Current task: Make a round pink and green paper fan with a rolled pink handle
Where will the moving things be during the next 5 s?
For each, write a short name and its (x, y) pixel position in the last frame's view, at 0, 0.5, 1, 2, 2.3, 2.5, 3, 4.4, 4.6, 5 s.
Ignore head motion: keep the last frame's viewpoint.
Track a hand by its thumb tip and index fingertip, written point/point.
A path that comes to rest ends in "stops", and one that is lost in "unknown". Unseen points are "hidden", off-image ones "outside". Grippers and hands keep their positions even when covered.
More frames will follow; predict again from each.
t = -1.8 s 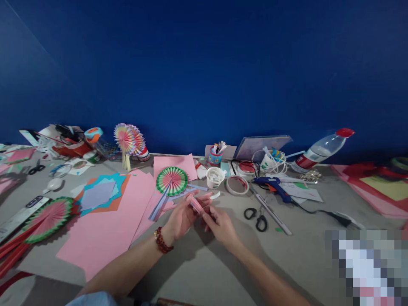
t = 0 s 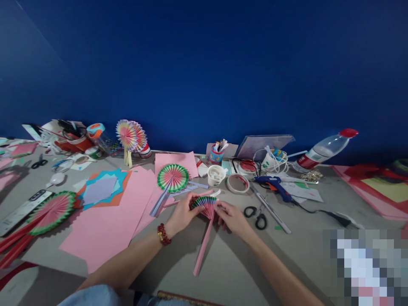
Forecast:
rolled pink paper handle: (173, 202) (173, 202) (173, 202) (194, 197) (195, 198) (197, 203) (203, 219) (205, 223) (208, 222) (220, 215)
left hand: (204, 205)/(202, 198) (195, 202)/(190, 206) (156, 190)/(156, 191) (191, 201)/(191, 202) (186, 200)/(187, 202) (187, 209)/(190, 210) (201, 225)/(202, 224) (203, 227)/(200, 240) (203, 226)/(204, 237) (199, 232)/(195, 244)
right hand: (213, 207)/(212, 209) (220, 206)/(217, 199) (216, 211)/(214, 210) (215, 212)/(219, 219) (217, 209)/(218, 213) (218, 208)/(218, 199) (222, 210)/(227, 194) (223, 206)/(222, 213) (218, 209)/(216, 215) (240, 196)/(236, 200)

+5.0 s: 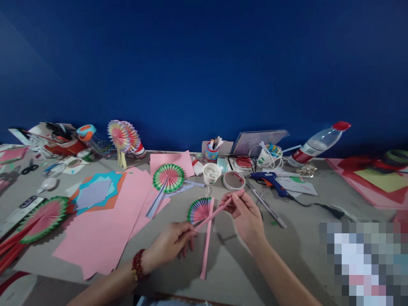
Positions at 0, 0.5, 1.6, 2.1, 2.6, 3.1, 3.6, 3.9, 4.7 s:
pink and green pleated paper fan with handle: (208, 222) (208, 221) (207, 223) (205, 227) (200, 228) (202, 226) (201, 224) (203, 232) (202, 226)
rolled pink paper handle: (214, 214) (235, 224) (234, 229) (230, 230) (224, 228) (218, 216) (231, 223) stops
left hand: (195, 232)/(191, 244) (195, 226)/(198, 205) (191, 213)/(192, 207) (191, 214)/(192, 204) (197, 208)/(193, 200) (200, 205)/(203, 198) (205, 214)/(206, 196) (208, 222)/(210, 205) (207, 222)/(208, 224)
right hand: (234, 194)/(231, 198) (217, 203)/(220, 214) (211, 213)/(210, 210) (205, 223)/(206, 214) (202, 227)/(207, 216) (204, 220)/(207, 210) (206, 213)/(210, 206) (208, 208)/(211, 207) (212, 201)/(216, 200)

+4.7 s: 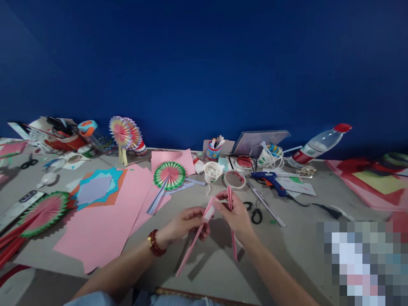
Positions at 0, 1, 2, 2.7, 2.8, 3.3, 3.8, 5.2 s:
rolled pink paper handle: (232, 223) (230, 224) (219, 216) stops
left hand: (208, 219)/(209, 221) (205, 214)/(210, 216) (204, 214)/(210, 203) (204, 216)/(211, 206) (204, 216)/(211, 207) (204, 217)/(209, 208) (204, 218)/(209, 212) (206, 220)/(211, 213)
right hand: (214, 199)/(217, 198) (213, 201)/(214, 195) (209, 212)/(206, 213) (208, 214)/(206, 214) stops

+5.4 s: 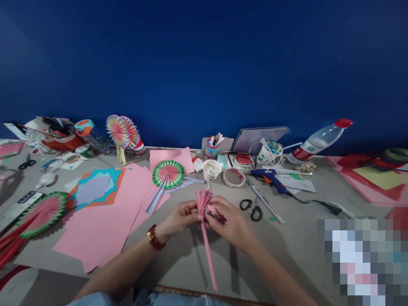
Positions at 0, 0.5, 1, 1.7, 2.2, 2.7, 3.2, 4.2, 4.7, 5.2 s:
rolled pink paper handle: (217, 215) (216, 215) (221, 213) (218, 215) (217, 215) (217, 214) (243, 196) (232, 220) (235, 213) (228, 202)
left hand: (204, 218)/(210, 211) (206, 219)/(210, 210) (204, 218)/(212, 214) (203, 217)/(210, 214) (203, 218)/(212, 212) (204, 217)/(212, 212) (201, 215)/(205, 215) (207, 219)/(214, 215) (207, 202)/(214, 199) (206, 192)/(205, 192)
right hand: (209, 214)/(207, 216) (209, 216)/(209, 220) (212, 215)/(212, 219) (208, 216)/(208, 218) (209, 216)/(211, 219) (212, 215)/(214, 220) (237, 194)/(236, 197) (214, 205)/(213, 194) (213, 199)/(214, 181) (205, 200)/(203, 174)

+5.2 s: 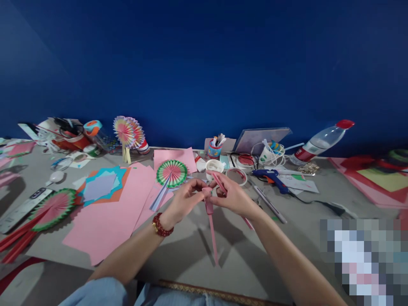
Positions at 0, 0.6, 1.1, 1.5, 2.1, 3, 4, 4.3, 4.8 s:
rolled pink paper handle: (231, 200) (229, 193) (223, 201) (222, 207) (238, 219) (217, 214) (224, 228) (215, 214) (213, 213)
left hand: (209, 190)/(208, 190) (201, 189)/(199, 191) (198, 197)/(200, 193) (197, 199)/(199, 194) (196, 197)/(198, 193) (198, 199)/(198, 195) (199, 196)/(198, 196) (200, 198)/(197, 196) (201, 199)/(198, 197)
right hand: (208, 198)/(206, 172) (223, 185)/(215, 189) (221, 200)/(213, 199) (221, 204)/(216, 205) (224, 211)/(218, 211) (211, 207)/(211, 215) (212, 204)/(214, 215) stops

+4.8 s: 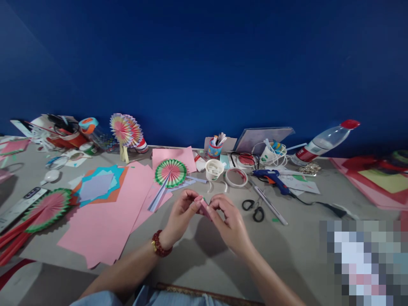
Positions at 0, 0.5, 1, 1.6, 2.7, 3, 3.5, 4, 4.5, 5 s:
rolled pink paper handle: (213, 216) (214, 216) (213, 216) (211, 213) (229, 251) (218, 223) (215, 218) (213, 216) (213, 216) (217, 219)
left hand: (200, 201)/(198, 198) (200, 199)/(197, 199) (201, 201)/(198, 200) (202, 204)/(200, 200) (200, 199)/(197, 197) (195, 196)/(194, 197) (196, 196)/(194, 196) (195, 195)/(194, 197) (193, 195)/(194, 196) (198, 212)/(196, 191)
right hand: (210, 206)/(211, 216) (212, 208)/(211, 214) (211, 207)/(211, 215) (211, 207)/(212, 215) (207, 213)/(209, 215) (210, 219)/(213, 215) (211, 217)/(214, 224) (213, 213)/(217, 221) (212, 211)/(216, 219) (209, 215)/(209, 219)

